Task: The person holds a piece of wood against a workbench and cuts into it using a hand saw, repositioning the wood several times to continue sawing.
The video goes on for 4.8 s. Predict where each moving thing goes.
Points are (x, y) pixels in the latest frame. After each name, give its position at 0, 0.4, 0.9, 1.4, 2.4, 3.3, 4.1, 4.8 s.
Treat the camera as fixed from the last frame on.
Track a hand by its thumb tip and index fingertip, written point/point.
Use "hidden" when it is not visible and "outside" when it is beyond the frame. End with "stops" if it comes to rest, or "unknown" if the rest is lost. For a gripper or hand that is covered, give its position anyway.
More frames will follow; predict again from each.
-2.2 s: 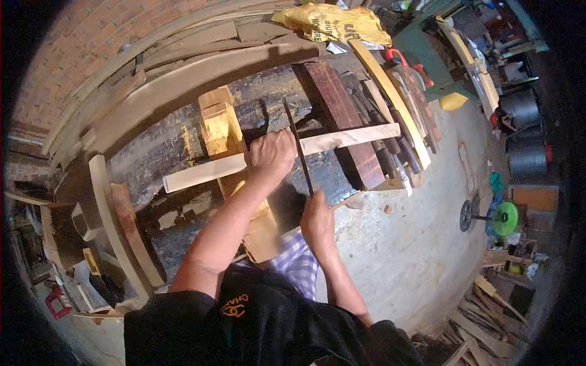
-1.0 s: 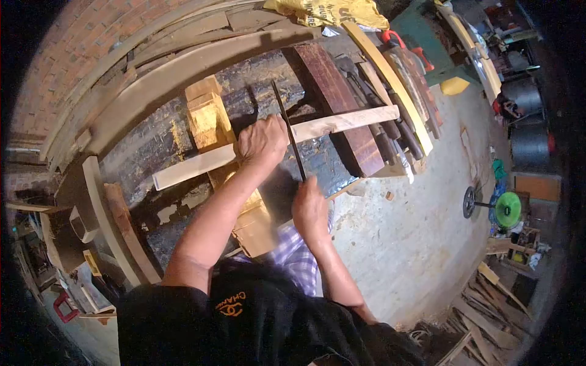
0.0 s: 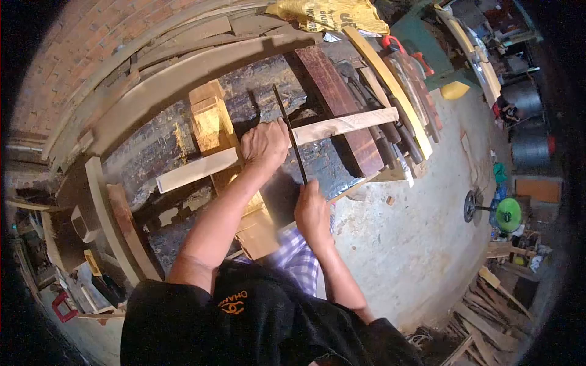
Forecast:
long pale wood strip: (287, 138) (286, 139) (284, 138) (289, 161) (286, 149) (313, 137) (284, 146) (290, 142)
thin dark hand saw: (292, 136) (293, 141) (314, 209) (330, 239) (336, 222) (367, 169) (328, 165) (304, 139)
left hand: (281, 120)/(274, 139) (281, 122)/(273, 139) (280, 120)/(274, 138) (287, 172)/(281, 156) (298, 147)/(286, 152) (307, 152)/(298, 135) (292, 133)/(286, 141) (279, 119)/(277, 143)
right hand: (304, 189)/(308, 183) (304, 194)/(309, 193) (327, 261)/(329, 258) (327, 284)/(329, 287) (327, 272)/(329, 277) (376, 220)/(379, 224) (357, 214)/(361, 218) (329, 187)/(333, 184)

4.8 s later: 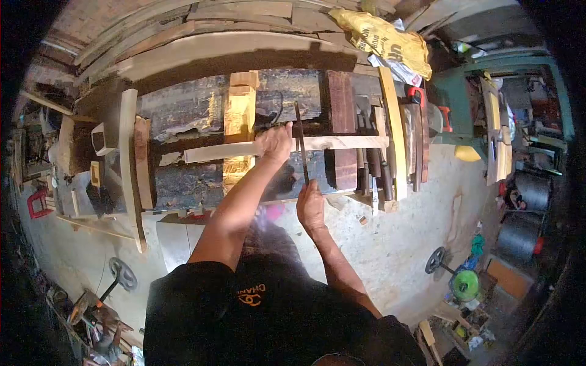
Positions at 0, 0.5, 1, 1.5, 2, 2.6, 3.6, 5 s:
long pale wood strip: (291, 145) (273, 146) (281, 144) (285, 145) (288, 145) stops
thin dark hand saw: (302, 146) (294, 133) (296, 145) (292, 120) (297, 146) (293, 122) stops
right hand: (305, 188)/(308, 187) (293, 175)/(297, 169) (297, 184)/(303, 183) (295, 158)/(300, 159) (297, 185)/(302, 183) (297, 162)/(301, 163) stops

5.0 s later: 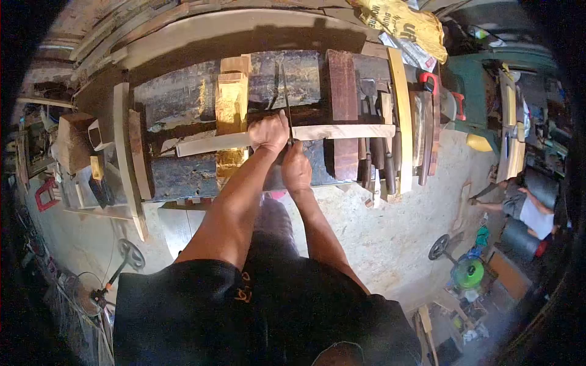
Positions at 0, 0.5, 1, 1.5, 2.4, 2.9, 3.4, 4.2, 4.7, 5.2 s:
long pale wood strip: (287, 134) (288, 134) (288, 134) (288, 134) (288, 134) (288, 134) (289, 134) (299, 121) stops
thin dark hand saw: (287, 105) (291, 138) (288, 111) (289, 126) (289, 115) (290, 124) (291, 136) (294, 132) (295, 120) (291, 96)
left hand: (282, 112)/(277, 129) (282, 111)/(277, 127) (282, 113)/(277, 129) (281, 111)/(276, 126) (281, 112)/(277, 129) (282, 112)/(277, 128) (282, 115)/(276, 130) (286, 101)/(278, 114) (285, 98)/(279, 114) (282, 99)/(276, 114)
right hand: (290, 152)/(295, 154) (295, 179)/(300, 178) (291, 156)/(296, 154) (293, 168)/(298, 168) (291, 157)/(297, 156) (292, 168)/(298, 165) (292, 182)/(298, 179) (297, 176)/(303, 176) (303, 157)/(305, 162) (295, 138)/(299, 142)

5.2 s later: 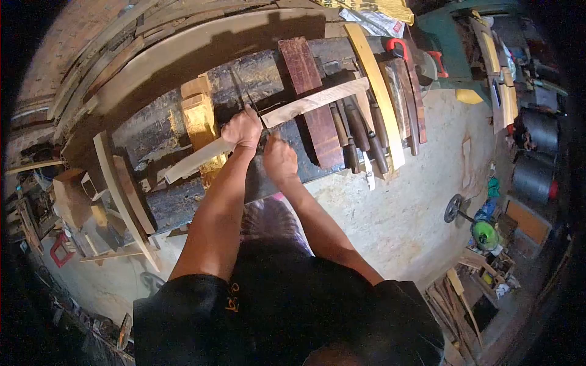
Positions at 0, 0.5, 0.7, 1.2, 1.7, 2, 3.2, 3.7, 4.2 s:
thin dark hand saw: (254, 103) (261, 119) (253, 102) (262, 123) (253, 102) (252, 103) (265, 127) (253, 104) (264, 125)
right hand: (268, 143)/(274, 146) (277, 156)/(282, 157) (268, 139)/(271, 140) (277, 155)/(283, 156) (268, 138)/(273, 141) (269, 139)/(273, 139) (280, 159)/(284, 163) (268, 139)/(274, 141) (279, 157)/(284, 157)

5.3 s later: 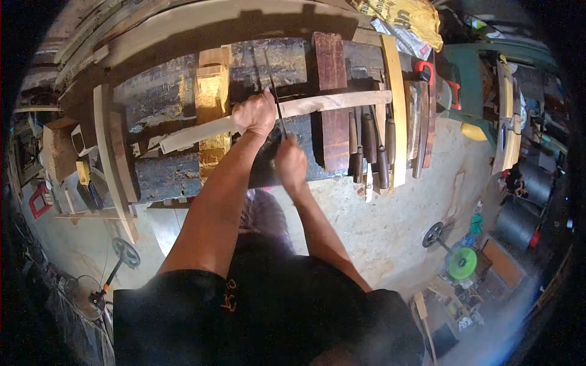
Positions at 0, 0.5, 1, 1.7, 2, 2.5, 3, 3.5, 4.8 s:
thin dark hand saw: (276, 97) (275, 95) (279, 112) (280, 117) (280, 122) (275, 90) (277, 104) (279, 118) (274, 95)
right hand: (284, 143)/(289, 145) (282, 140)/(287, 143) (286, 153)/(290, 152) (286, 158)/(289, 161) (288, 164)/(290, 167) (282, 137)/(286, 139) (284, 150)/(287, 151) (288, 160)/(291, 165) (284, 142)/(287, 146)

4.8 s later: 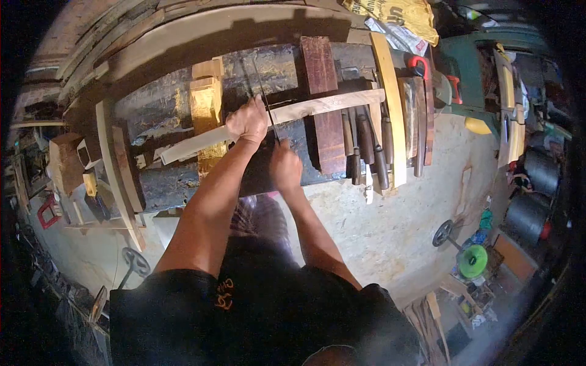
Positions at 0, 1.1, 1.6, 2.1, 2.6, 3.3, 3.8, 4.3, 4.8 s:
long pale wood strip: (275, 116) (262, 119) (262, 119) (262, 119) (266, 120) (270, 119) stops
thin dark hand saw: (266, 102) (282, 120) (283, 103) (271, 104) (271, 113) (273, 121) (267, 104) (267, 102) (272, 114)
left hand: (258, 98)/(255, 111) (92, 205)/(92, 211) (90, 201)/(89, 205) (223, 134)/(216, 134) (263, 106)/(256, 115) stops
right hand: (278, 148)/(282, 151) (282, 147)/(287, 148) (286, 144)/(293, 145) (282, 149)/(287, 150) (280, 159)/(285, 158) (280, 165)/(285, 154) (277, 150)/(280, 148) (277, 151)/(280, 148) (279, 161)/(284, 161)

